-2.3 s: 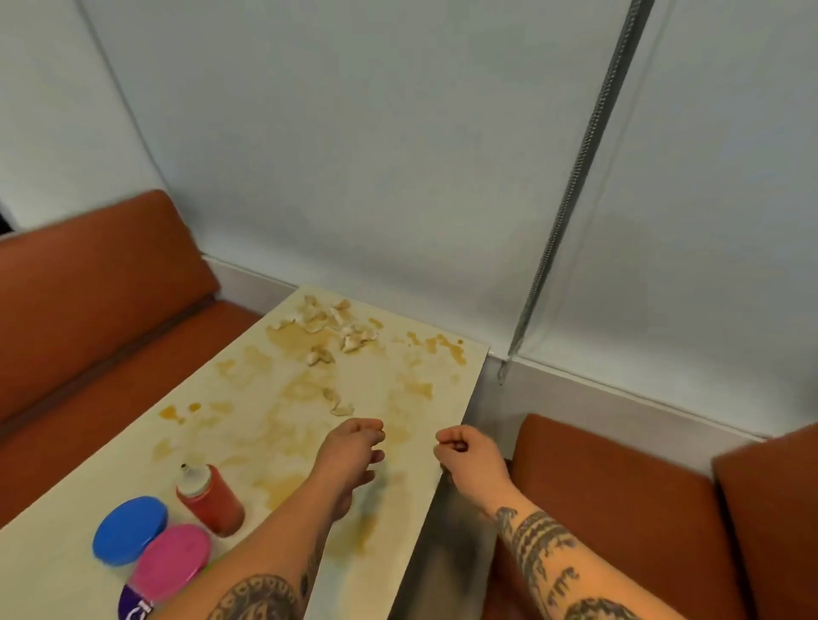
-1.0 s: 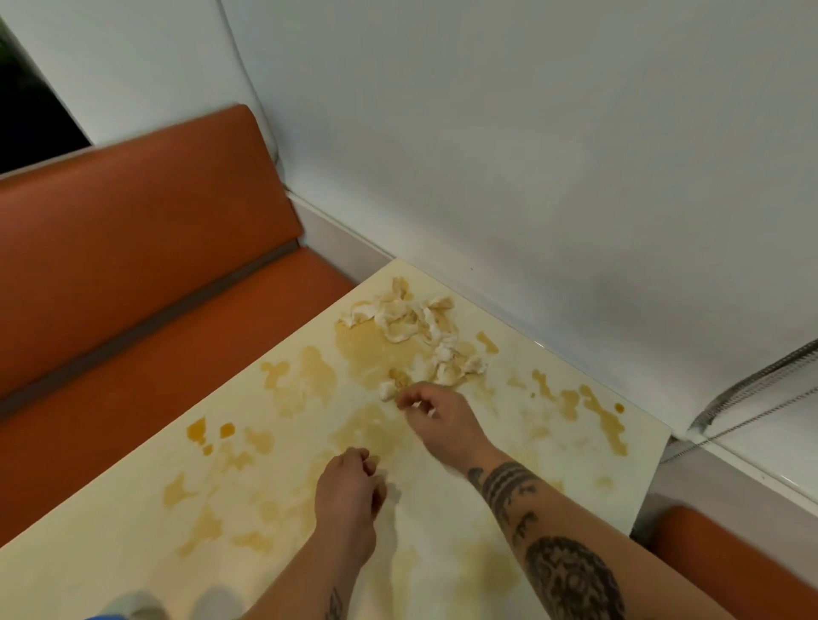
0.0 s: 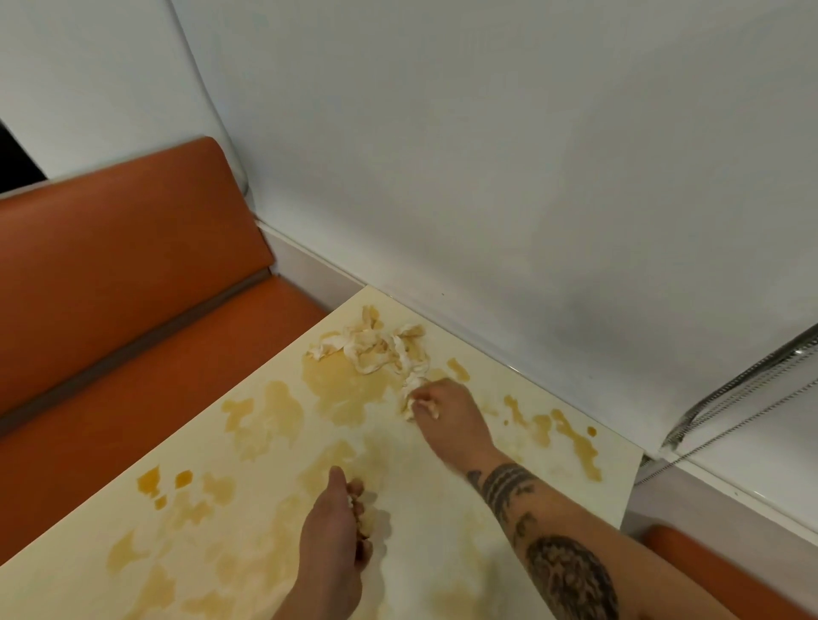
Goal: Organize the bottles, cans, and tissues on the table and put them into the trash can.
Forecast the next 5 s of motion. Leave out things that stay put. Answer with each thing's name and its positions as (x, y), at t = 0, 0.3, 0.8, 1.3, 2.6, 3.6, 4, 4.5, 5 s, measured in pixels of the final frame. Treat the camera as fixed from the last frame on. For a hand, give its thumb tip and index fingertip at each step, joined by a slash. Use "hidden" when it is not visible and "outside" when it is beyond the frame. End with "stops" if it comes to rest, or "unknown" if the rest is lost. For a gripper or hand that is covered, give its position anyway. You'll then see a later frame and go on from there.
small stained crumpled tissue: (358, 518) (346, 520) (368, 540) outside hidden hidden hidden hidden hidden
crumpled tissue wad: (419, 407) (411, 405) (420, 463) outside hidden hidden hidden hidden hidden
left hand: (328, 468)/(363, 487) (316, 475)/(353, 495) (352, 493)/(368, 513) outside outside outside outside (373, 495)/(382, 491) (332, 344)/(337, 330)
right hand: (414, 402)/(412, 397) (410, 415)/(408, 389) (405, 454)/(400, 450) outside outside outside outside (456, 525)/(439, 502) (415, 367)/(406, 351)

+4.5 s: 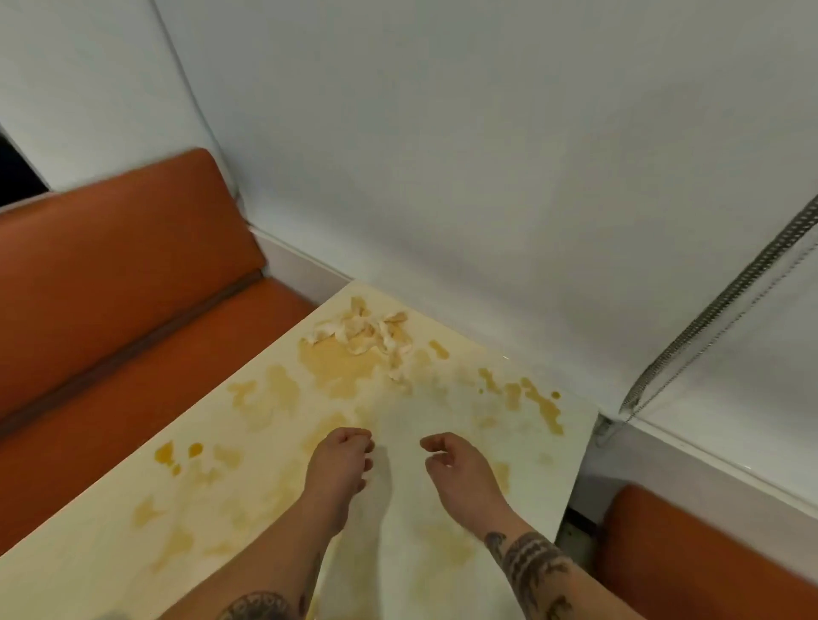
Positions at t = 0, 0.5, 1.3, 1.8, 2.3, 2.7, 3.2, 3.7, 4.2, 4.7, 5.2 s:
twisted stained tissue: (327, 331) (333, 327) (370, 362) (341, 350) (331, 383) (341, 399) (373, 432) (612, 599) outside hidden hidden
stained tissue strip: (391, 330) (393, 338) (383, 366) (441, 354) (465, 364) (450, 411) (503, 465) outside outside hidden hidden
soggy crumpled tissue: (362, 341) (362, 341) (394, 388) (400, 394) stops
left hand: (365, 439)/(372, 436) (325, 326)/(329, 315) (379, 353)/(367, 365) (344, 318)/(350, 323) (329, 347)/(341, 346) (336, 376)/(352, 370) (365, 433)/(383, 399) (633, 591)/(640, 595) outside outside (380, 558)/(390, 557)
right hand: (434, 459)/(420, 443) (398, 343)/(390, 330) (384, 354)/(377, 355) (437, 326)/(446, 340) (460, 342)/(453, 346) (456, 352)/(441, 365) (520, 449)/(501, 431) outside outside outside (525, 578)/(516, 576)

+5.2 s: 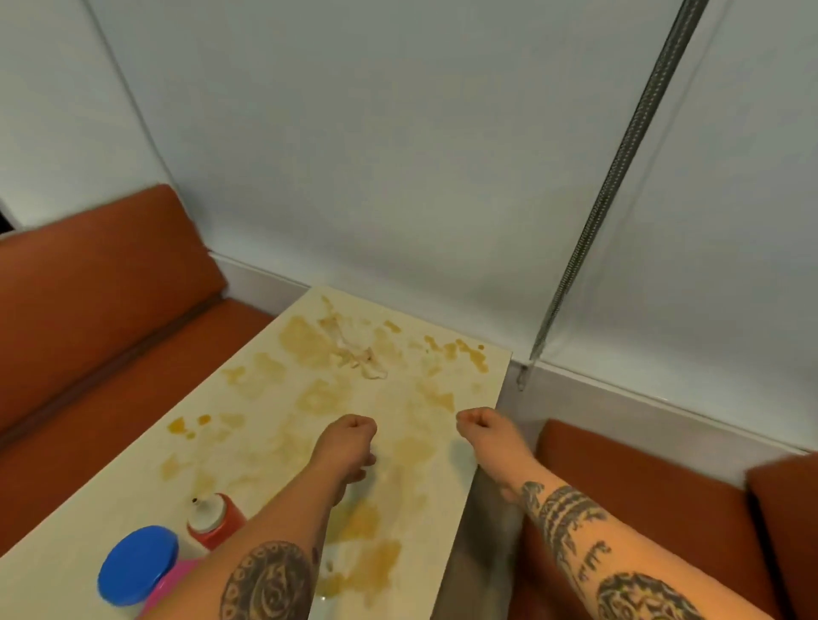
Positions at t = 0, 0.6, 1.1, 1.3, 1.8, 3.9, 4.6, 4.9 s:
soggy crumpled tissue: (366, 363) (364, 356) (397, 339) (404, 336) (408, 356) hidden hidden hidden
thin wet tissue: (335, 332) (335, 332) (332, 327) (335, 336) (343, 351) hidden hidden hidden
condiment caddy with blue, pink and green lidded jars: (166, 583) (166, 583) (166, 583) (166, 583) (166, 583) (166, 583) (166, 583) (200, 585)
left hand: (369, 426)/(376, 428) (321, 365)/(324, 360) (366, 363)/(347, 329) (364, 368)/(354, 350) (333, 338)/(339, 335) (656, 613)/(660, 613) (280, 429)/(296, 416) (148, 596)/(168, 557)
right hand: (460, 419)/(455, 420) (365, 360)/(372, 349) (398, 333)/(393, 339) (410, 325)/(398, 334) (414, 341)/(405, 351) outside (320, 474)/(311, 467) outside/(223, 605)

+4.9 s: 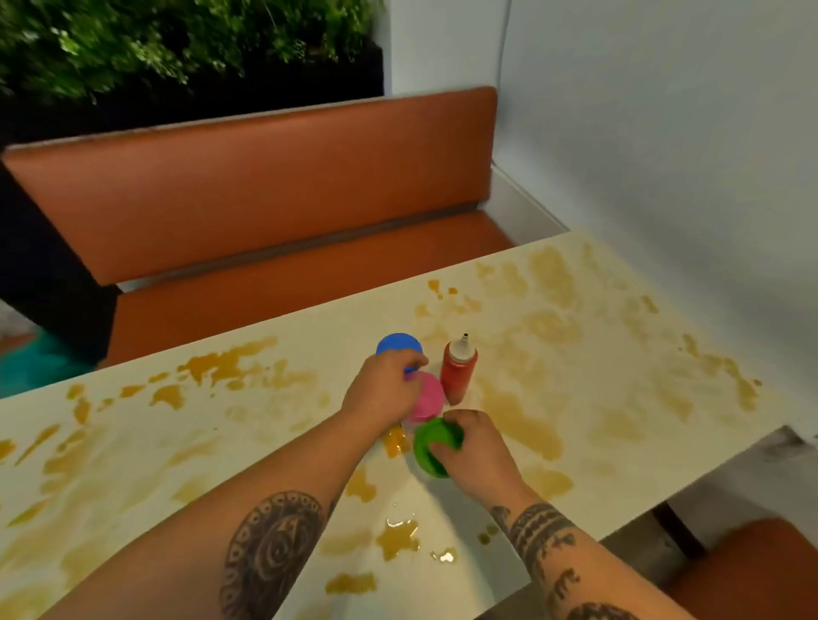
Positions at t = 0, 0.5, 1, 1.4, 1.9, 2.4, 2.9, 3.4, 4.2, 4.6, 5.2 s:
condiment caddy with blue, pink and green lidded jars: (423, 398) (421, 400) (423, 400) (422, 405) (335, 348) (339, 304) (347, 306) (339, 301) stops
red squeeze bottle: (458, 369) (458, 369) (458, 369) (458, 369) (458, 369) (458, 369) (458, 369) (458, 369) (452, 360) (377, 317) (365, 321)
left hand: (413, 377)/(428, 363) (382, 440)/(413, 410) (405, 393)/(403, 396) (380, 346)/(379, 337) (268, 317)/(275, 307) (277, 323)/(269, 321) (287, 320)/(278, 322) (287, 314)/(267, 308) (440, 346)/(443, 333) (357, 311)/(361, 306) (315, 350)/(318, 338)
right hand: (434, 445)/(440, 419) (428, 451)/(432, 427) (424, 455)/(440, 421) (432, 455)/(453, 448) (380, 360)/(386, 349) (376, 266)/(376, 263) (389, 270)/(386, 267) (416, 262)/(419, 260) (434, 372)/(446, 337) (363, 328)/(366, 303) (364, 347)/(386, 323)

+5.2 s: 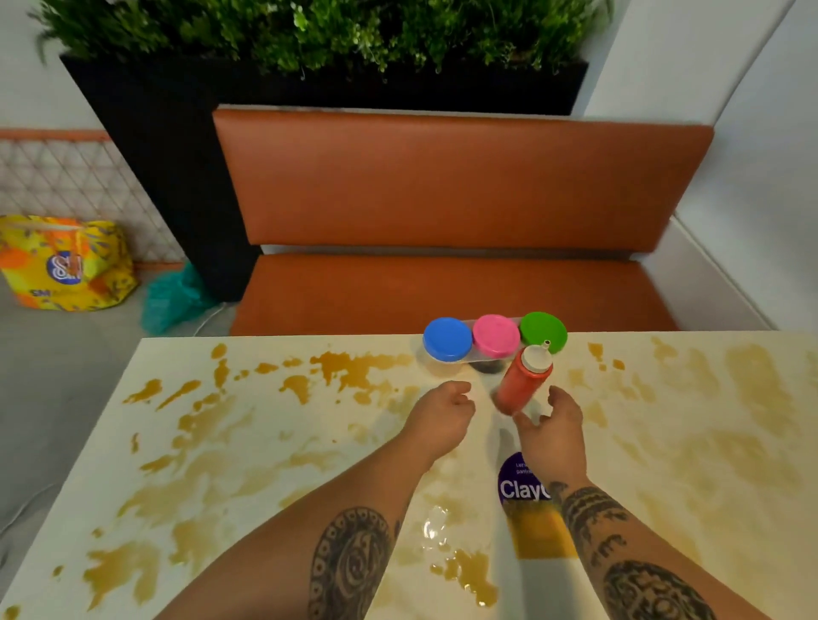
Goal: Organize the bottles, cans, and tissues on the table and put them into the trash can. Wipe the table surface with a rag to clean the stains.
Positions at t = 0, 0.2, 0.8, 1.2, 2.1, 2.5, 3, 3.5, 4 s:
left hand: (470, 402)/(470, 384) (404, 404)/(412, 395) (157, 412)/(174, 410) (146, 457)/(162, 453) (145, 567)/(164, 568) outside outside outside outside
right hand: (520, 412)/(549, 390) (486, 441)/(494, 429) (279, 440)/(291, 428) (229, 480)/(244, 467) outside/(177, 601) outside outside outside outside

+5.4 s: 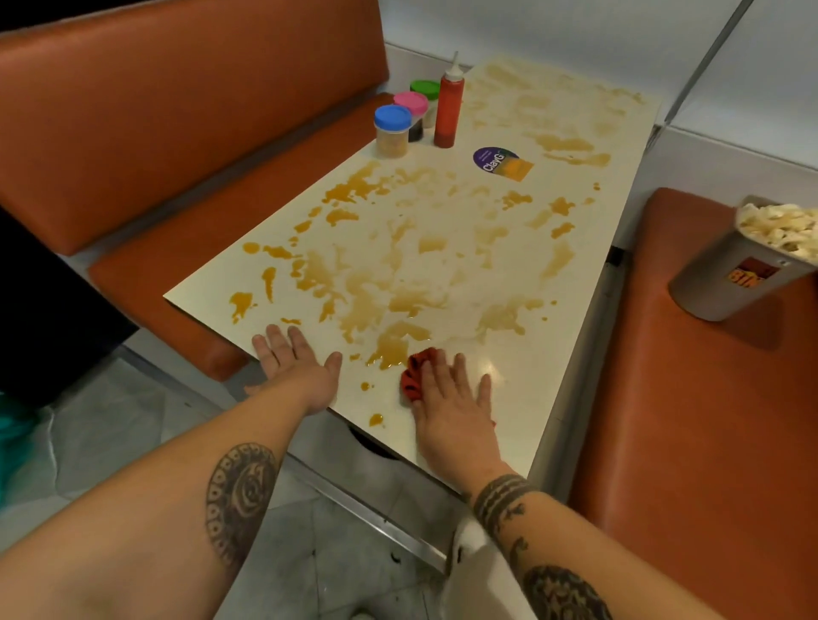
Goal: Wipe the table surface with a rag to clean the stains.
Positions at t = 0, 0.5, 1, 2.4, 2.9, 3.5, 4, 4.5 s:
red rag: (421, 377) (516, 341) (494, 354) (370, 364) (348, 350) (383, 336) (407, 331) (450, 340)
left hand: (337, 352)/(288, 331) (338, 352)/(288, 332) (342, 353)/(293, 332) (331, 370)/(300, 327) (318, 364)/(301, 327) (328, 372)/(299, 327) stops
right hand: (419, 394)/(429, 356) (513, 357)/(529, 327) (497, 372)/(506, 336) (367, 399)/(375, 364) (347, 374)/(347, 337) (388, 355)/(386, 320) (408, 349)/(412, 315) (454, 357)/(459, 325)

